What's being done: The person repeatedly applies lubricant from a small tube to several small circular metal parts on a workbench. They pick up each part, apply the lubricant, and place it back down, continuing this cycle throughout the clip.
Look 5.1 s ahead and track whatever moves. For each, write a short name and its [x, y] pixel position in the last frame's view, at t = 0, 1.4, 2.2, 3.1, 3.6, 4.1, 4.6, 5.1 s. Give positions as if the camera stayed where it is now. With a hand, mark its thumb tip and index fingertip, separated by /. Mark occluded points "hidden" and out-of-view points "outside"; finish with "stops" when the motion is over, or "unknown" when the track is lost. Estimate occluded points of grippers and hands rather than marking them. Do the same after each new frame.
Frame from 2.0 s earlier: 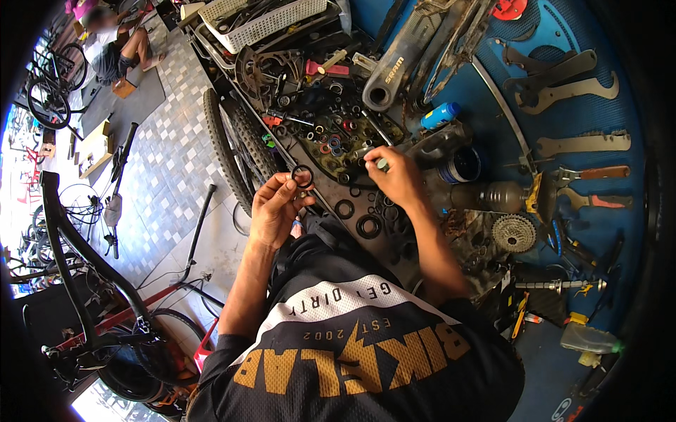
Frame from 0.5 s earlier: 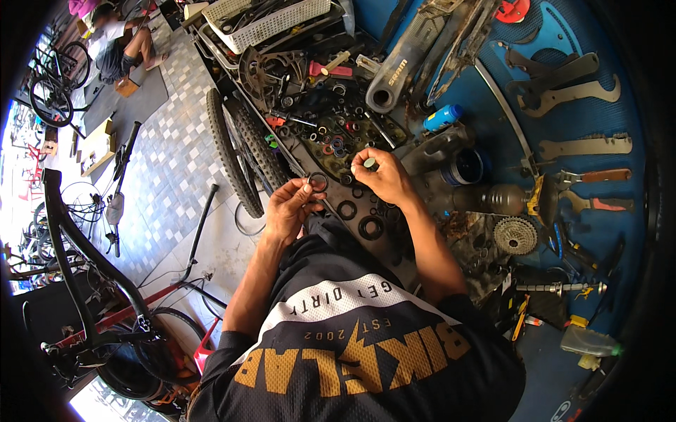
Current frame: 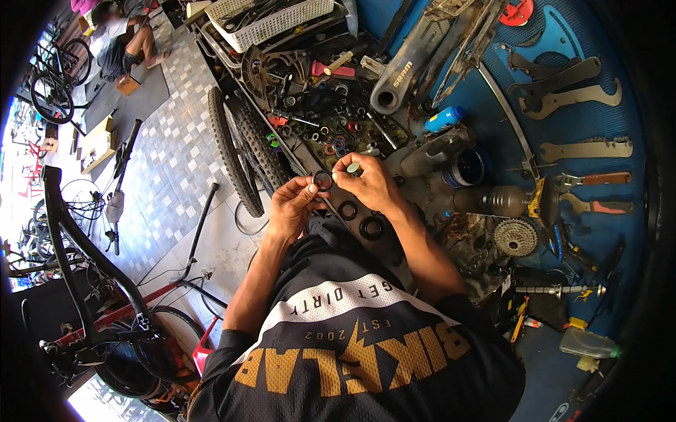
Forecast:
grease syringe with green plunger: [354, 169] [346, 196] [357, 186] [351, 170] [352, 170] [342, 173] [350, 170] [350, 174]
right hand: [335, 176]/[339, 175] [347, 201]/[319, 166] [356, 190]/[339, 152] [331, 177]/[333, 143] [328, 174]/[330, 172] [324, 175]/[330, 176] [324, 177]/[325, 176] [328, 179]/[332, 181]

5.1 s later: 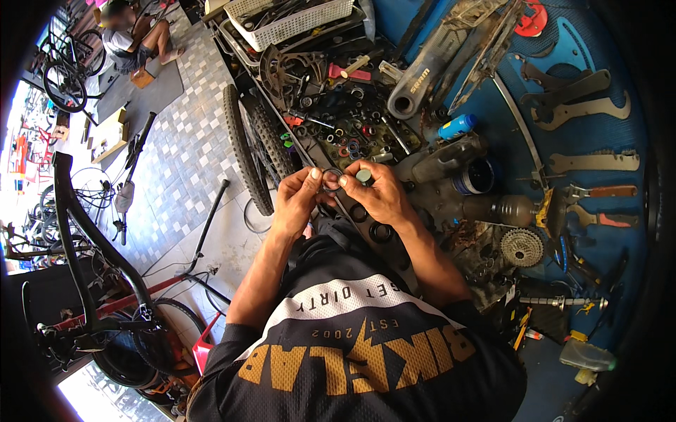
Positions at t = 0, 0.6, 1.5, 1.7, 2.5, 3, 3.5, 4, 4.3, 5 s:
grease syringe with green plunger: [363, 176] [372, 176] [371, 179] [372, 178] [458, 183] [465, 193] [468, 195] [464, 197] [460, 199] [450, 189]
dark metal bearing ring: [333, 179] [337, 178] [335, 183] [324, 185] [325, 175] [332, 160] [339, 148] hidden hidden hidden
left hand: [323, 175]/[331, 182] [317, 179]/[333, 185] [318, 188]/[329, 185] [299, 175]/[311, 187] [311, 175]/[319, 180] [325, 161]/[329, 164] [340, 167]/[341, 162] [339, 130]/[352, 115] [342, 132]/[348, 122] [354, 129]/[350, 115]
right hand: [342, 180]/[346, 182] [348, 179]/[349, 183] [346, 184]/[346, 186] [347, 180]/[344, 181] [438, 174]/[433, 162] [462, 182]/[452, 169] [452, 182]/[443, 176] [446, 186]/[441, 178] [442, 186]/[437, 178] [430, 180]/[427, 172]

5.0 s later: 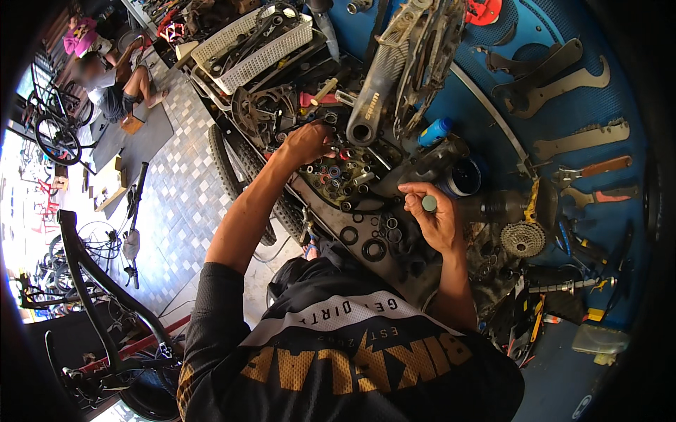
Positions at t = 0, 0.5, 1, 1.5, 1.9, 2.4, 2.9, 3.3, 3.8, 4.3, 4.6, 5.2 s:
grease syringe with green plunger: [429, 203] [384, 200] [362, 245] [370, 251] [382, 246] [388, 240] [370, 261] [368, 271] [382, 192] [336, 163] [333, 162] [355, 152]
shiny metal bearing ring: [328, 140] [299, 166] [293, 222] [302, 224] [310, 226] [326, 236] [335, 236] [330, 226] [285, 231] [271, 235] [270, 232] [280, 224]
left hand: [332, 154]/[327, 141] [286, 174]/[293, 170] [275, 241]/[280, 230] [287, 244]/[289, 232] [293, 244]/[296, 233] [305, 251]/[316, 242] [316, 248]/[325, 243] [304, 235]/[310, 229] [267, 241]/[274, 237] [258, 244]/[260, 240] [256, 240]/[261, 237] [266, 229]/[272, 228]
right hand: [407, 197]/[404, 189] [362, 203]/[355, 185] [469, 216]/[374, 226] [458, 228]/[359, 238] [467, 227]/[375, 236] [469, 228]/[379, 231] [444, 251]/[357, 259] [439, 262]/[358, 272] [363, 193]/[352, 190] [336, 167]/[329, 160] [328, 169]/[330, 162] [341, 161]/[344, 158]

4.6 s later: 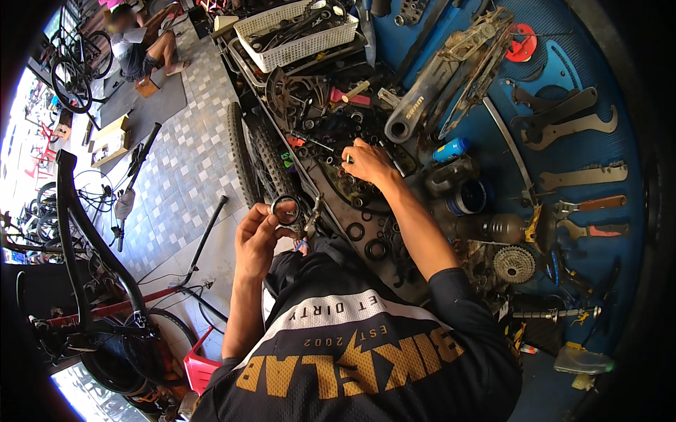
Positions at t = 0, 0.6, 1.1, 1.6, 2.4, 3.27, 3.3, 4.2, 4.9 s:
grease syringe with green plunger: [350, 159] [373, 154] [365, 166] [363, 167] [374, 164] [373, 168] [375, 165] [340, 190] [336, 194]
shiny metal bearing ring: [286, 210] [298, 204] [298, 207] [298, 207] [304, 199] [294, 207] [294, 203] [306, 203] [310, 210]
green bearing seal ring: hidden [350, 163] [350, 173] [351, 175] [354, 170] [352, 176] [353, 172] [307, 199] [311, 208]
left hand: [271, 216]/[276, 214] [283, 207]/[288, 207] [283, 210]/[287, 211] [283, 210]/[287, 211] [304, 218]/[303, 210] [285, 208]/[287, 207] [285, 207]/[287, 205] [293, 205]/[298, 201] [297, 200]/[307, 205]
right hand: [344, 165]/[347, 159] [358, 159]/[362, 158] [358, 170]/[363, 165] [356, 172]/[362, 166] [362, 168]/[365, 167] [359, 169]/[361, 167] [359, 169]/[360, 167] [319, 193]/[322, 186] [316, 199]/[322, 196]

